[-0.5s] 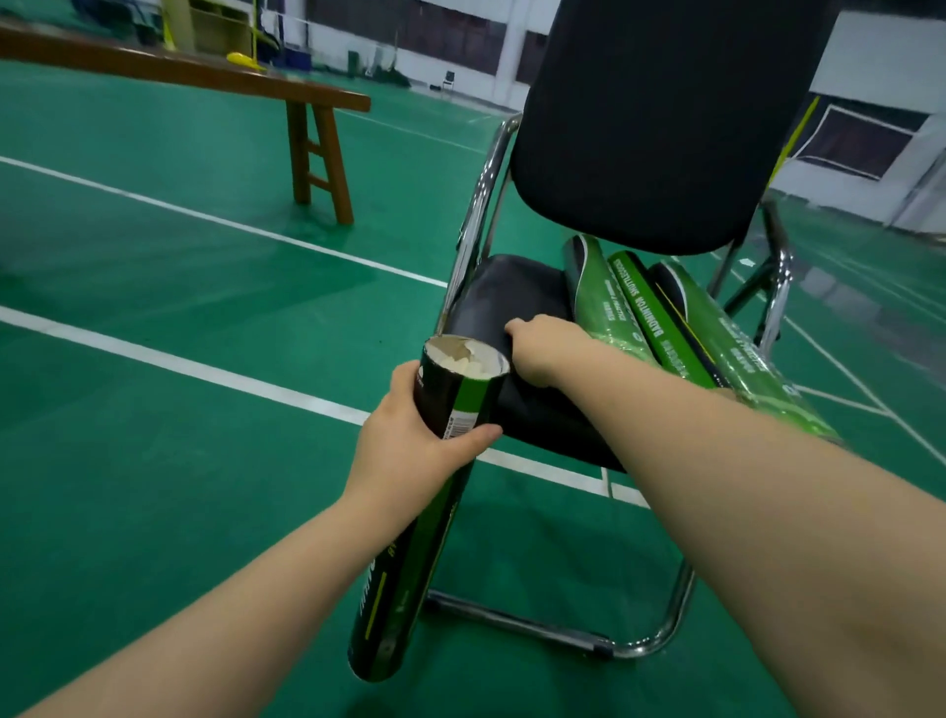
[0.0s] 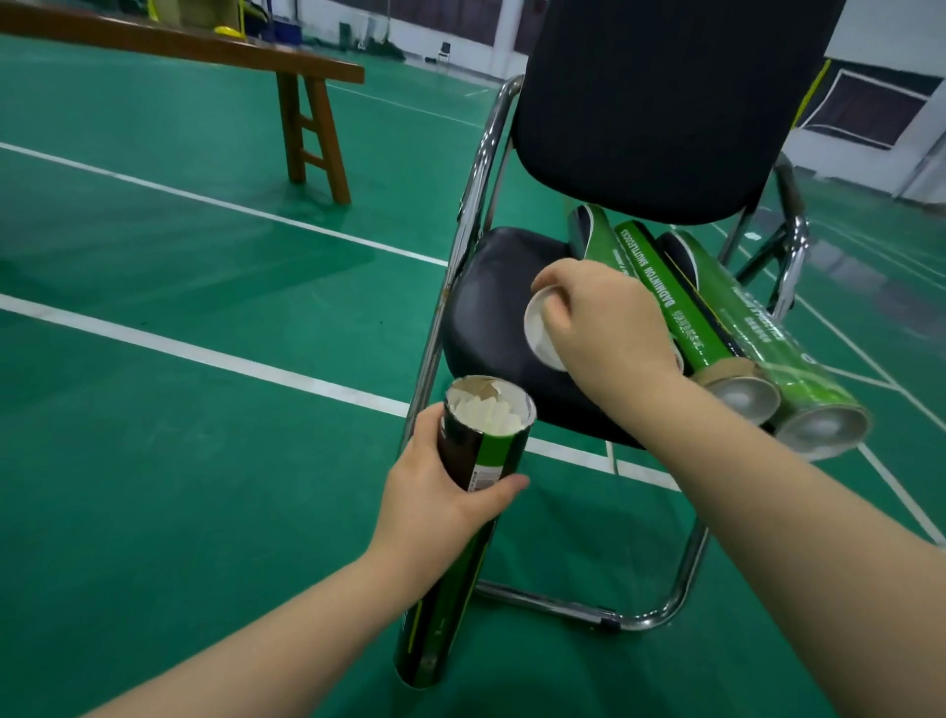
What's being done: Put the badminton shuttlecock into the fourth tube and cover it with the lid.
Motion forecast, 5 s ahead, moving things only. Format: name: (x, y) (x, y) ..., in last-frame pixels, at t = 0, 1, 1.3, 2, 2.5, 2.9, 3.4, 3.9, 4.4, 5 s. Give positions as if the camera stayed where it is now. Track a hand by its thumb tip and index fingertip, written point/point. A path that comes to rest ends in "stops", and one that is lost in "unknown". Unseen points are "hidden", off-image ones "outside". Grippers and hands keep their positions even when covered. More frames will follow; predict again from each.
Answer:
black and green shuttlecock tube: (455, 540) (549, 652) (554, 656) (568, 656) (557, 643) (565, 647) (558, 652) (554, 646) outside (715, 272)
white round tube lid: (553, 327) (590, 541) (586, 534) (609, 536) (591, 527) (598, 529) (592, 533) (588, 517) (598, 656) (701, 531)
left hand: (528, 480)/(477, 417) (616, 629)/(580, 534) (600, 573)/(581, 519) (586, 513)/(608, 515) (561, 471)/(598, 484) (573, 498)/(616, 500) (562, 493)/(604, 499) (560, 486)/(599, 486) (664, 636)/(639, 598) (713, 470)/(737, 300)
right hand: (556, 279)/(535, 275) (562, 489)/(556, 493) (562, 485)/(550, 486) (598, 463)/(585, 485) (575, 463)/(564, 485) (583, 463)/(576, 482) (573, 472)/(571, 475) (570, 465)/(550, 490) (572, 693)/(524, 587) (644, 517)/(722, 359)

